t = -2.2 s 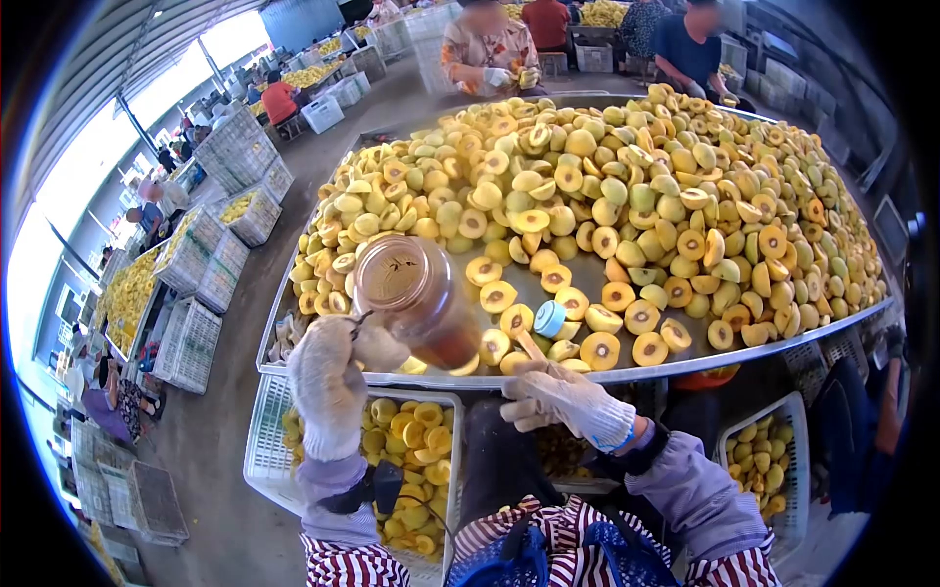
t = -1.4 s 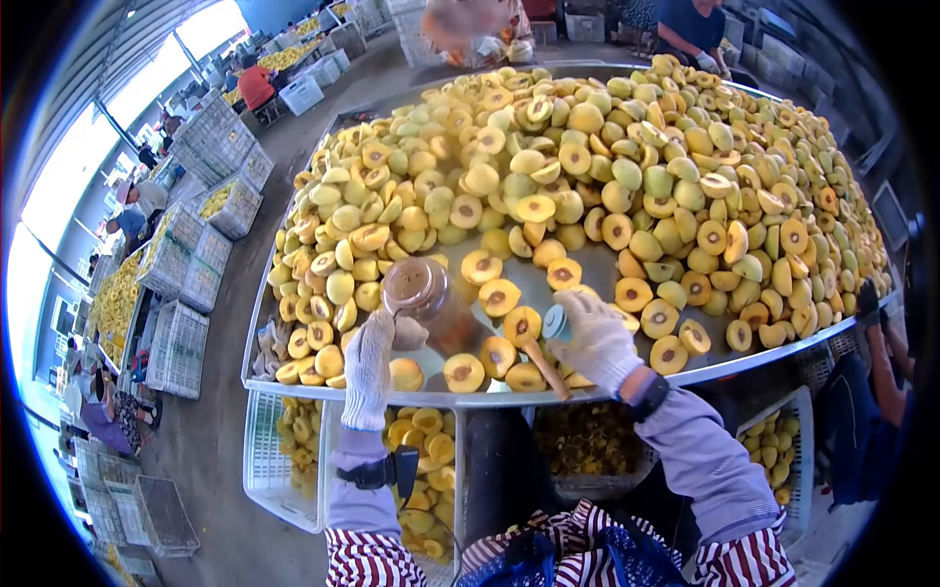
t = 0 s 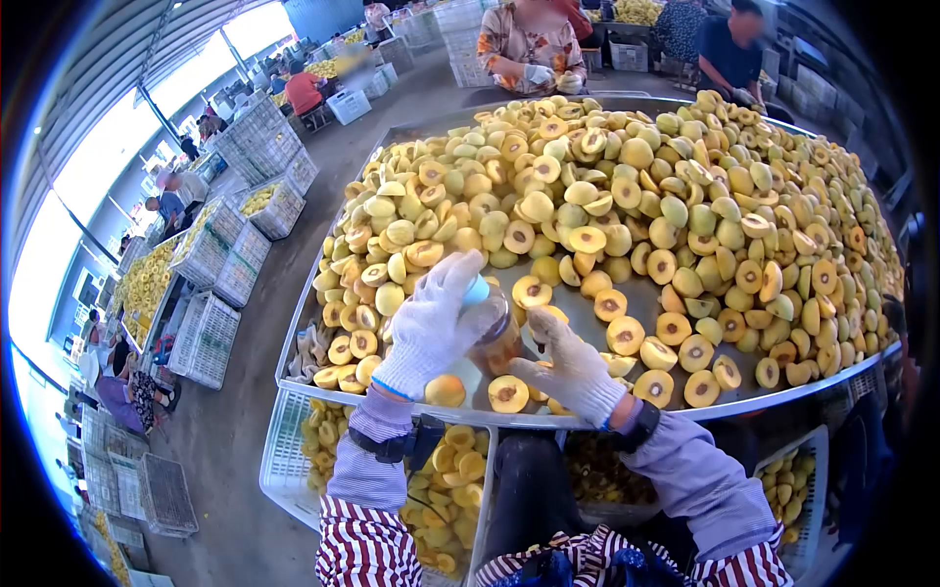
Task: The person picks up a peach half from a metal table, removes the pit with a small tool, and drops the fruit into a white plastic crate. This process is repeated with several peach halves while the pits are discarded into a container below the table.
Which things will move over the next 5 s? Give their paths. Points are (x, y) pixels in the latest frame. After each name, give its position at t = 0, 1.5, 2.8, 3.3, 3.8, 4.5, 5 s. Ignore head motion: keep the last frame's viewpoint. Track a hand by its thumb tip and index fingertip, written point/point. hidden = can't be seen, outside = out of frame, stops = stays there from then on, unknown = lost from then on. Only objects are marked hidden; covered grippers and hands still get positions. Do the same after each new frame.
clear bottle of tea: (492, 330) (472, 364) (486, 333) stops
bunch of stained cloth gloves: (308, 352) (308, 352) (308, 352) (309, 345) (313, 336) (409, 464) hidden
left hand: (489, 311)/(475, 259) (491, 316)/(465, 299) (463, 306)/(443, 252) (308, 354)/(299, 352) (302, 343)/(299, 339) (376, 455)/(392, 458) (472, 394)/(478, 390)
right hand: (516, 367)/(534, 316) (467, 347)/(494, 281) (506, 417)/(508, 383) (491, 414)/(502, 382) stops

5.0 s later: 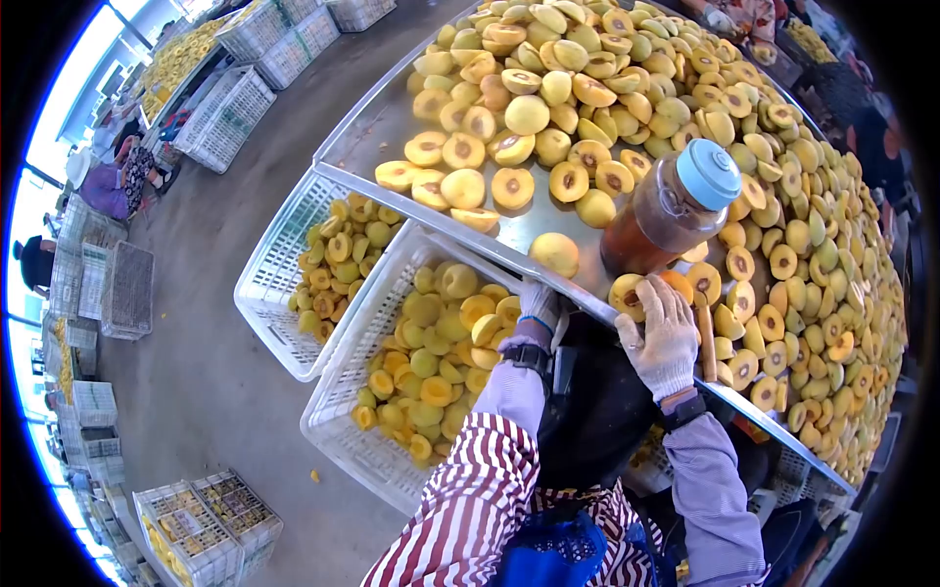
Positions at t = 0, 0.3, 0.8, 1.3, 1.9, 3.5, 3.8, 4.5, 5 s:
clear bottle of tea: (661, 214) (661, 214) (678, 220) (547, 81) (370, 98) stops
light blue bottle lid: (708, 173) (708, 173) (714, 174) outside (344, 52) stops
wooden-handled pitting tool: (707, 340) (707, 340) (707, 340) (707, 340) (707, 340) (707, 340) (707, 340) (708, 317) (720, 399)
left hand: (550, 271)/(556, 269) (555, 308)/(555, 306) (697, 189)/(685, 226) (455, 5)/(518, 48) (342, 76)/(367, 80) unknown

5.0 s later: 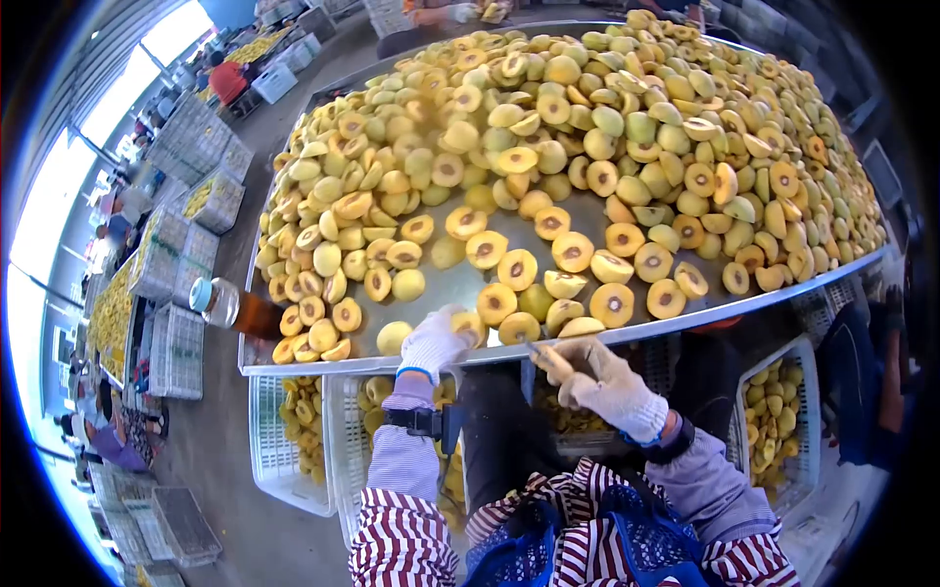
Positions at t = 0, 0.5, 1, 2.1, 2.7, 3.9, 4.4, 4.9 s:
wooden-handled pitting tool: (554, 362) (554, 395) (590, 414) (632, 431) (645, 442) (636, 444) (625, 434) (620, 431)
yellow peach half: (467, 329) (515, 367) (556, 401) (644, 398) (647, 417) hidden hidden hidden
left hand: (471, 334)/(452, 310) (516, 369)/(511, 323) (515, 399)/(536, 358) (641, 396)/(632, 358) (678, 412)/(683, 372) (544, 426)/(540, 395) (508, 299)/(476, 286) (541, 329)/(513, 306)
right hand: (561, 374)/(553, 359) (554, 429)/(563, 386) (580, 440)/(599, 398) (621, 462)/(600, 444) (647, 459)/(634, 485) (635, 476)/(629, 477) (618, 456)/(617, 454) (615, 453)/(615, 452)

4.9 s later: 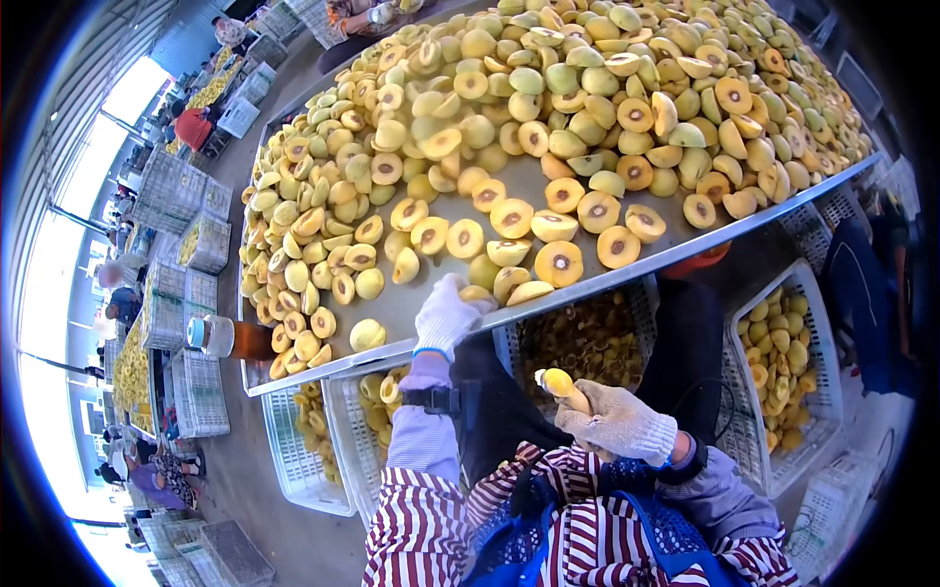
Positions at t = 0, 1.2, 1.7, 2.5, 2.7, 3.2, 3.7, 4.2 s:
wooden-handled pitting tool: (571, 395) (589, 388) (584, 403) (586, 400) (584, 400) (594, 395) (592, 394) (622, 401)
yellow peach half: (476, 298) (554, 359) (576, 385) (569, 383) (581, 381) (590, 381) (592, 378) (613, 399)
left hand: (487, 301)/(459, 284) (518, 329)/(548, 307) (548, 347)/(577, 328) (519, 371)/(544, 325) (539, 390)/(555, 333) (559, 347)/(586, 323) (554, 369)/(572, 325) (630, 382)/(630, 344)
right hand: (557, 420)/(565, 418) (578, 413)/(597, 396) (569, 427)/(585, 401) (569, 424)/(579, 374) (569, 428)/(567, 386) (575, 428)/(572, 417) (571, 422)/(572, 408) (601, 420)/(592, 427)

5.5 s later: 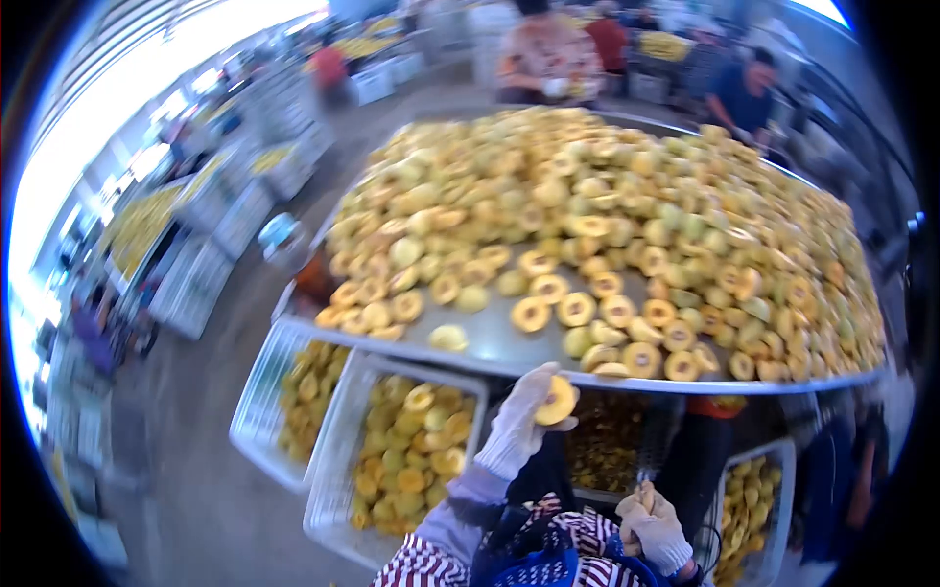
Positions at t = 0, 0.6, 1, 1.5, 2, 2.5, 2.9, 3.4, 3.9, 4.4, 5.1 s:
wooden-handled pitting tool: (645, 495) (590, 466) (612, 456) (647, 438) (663, 425) (671, 401) (673, 413) (683, 429) (679, 439) (691, 453) (670, 437)
yellow peach half: (605, 285) (605, 285) (605, 285) (605, 285) (607, 290) (649, 350) (670, 386) (686, 400) (699, 409) (723, 421) hidden
yellow peach half: (576, 308) (576, 308) (576, 308) (570, 330) (588, 331) (607, 332) stops
yellow peach half: (548, 289) (548, 289) (552, 287) (567, 297) (584, 310) (606, 327) stops
left hand: (540, 382)/(551, 369) (348, 378)/(357, 370) (559, 298)/(551, 277) (581, 318)/(572, 309) (614, 292)/(604, 272) (663, 330)/(658, 324) (670, 352)/(672, 354) (690, 369)/(690, 365) (712, 381)/(701, 381) (736, 400)/(732, 395) (623, 342)/(601, 322)
right hand: (624, 507)/(626, 512) (572, 480)/(579, 484) (598, 468)/(599, 471) (634, 446)/(630, 450) (651, 430)/(645, 435) (663, 408)/(657, 411) (666, 423)/(666, 422) (673, 439)/(672, 429) (671, 448)/(660, 449) (689, 468)/(669, 486) (667, 453)/(657, 461)

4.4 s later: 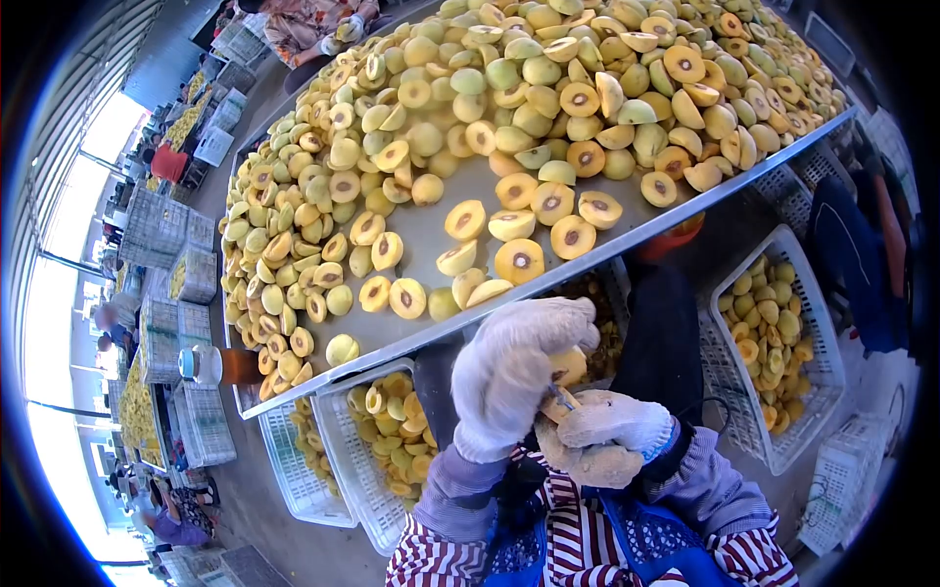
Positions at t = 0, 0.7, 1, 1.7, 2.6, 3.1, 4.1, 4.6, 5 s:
wooden-handled pitting tool: (560, 404) (530, 384) (565, 338) (546, 363) (550, 374) (553, 385) (554, 388) (550, 410) (558, 383)
yellow peach half: (457, 258) (455, 258) (490, 263) (503, 335) (517, 354) (511, 359) (521, 368) (516, 355) (514, 364)
left hand: (542, 349)/(565, 317) (460, 268)/(432, 259) (506, 287)/(475, 232) (451, 332)/(480, 277) (455, 335)/(518, 293) (444, 314)/(516, 301) (472, 301)/(527, 299) (458, 300)/(516, 294) (457, 304)/(511, 295)
right hand: (554, 433)/(544, 457) (522, 417)/(530, 418) (543, 361)/(541, 358) (525, 392)/(536, 368) (533, 402)/(544, 370) (536, 407)/(556, 390) (539, 419)/(549, 400) (536, 431)/(535, 415) (540, 411)/(550, 387)

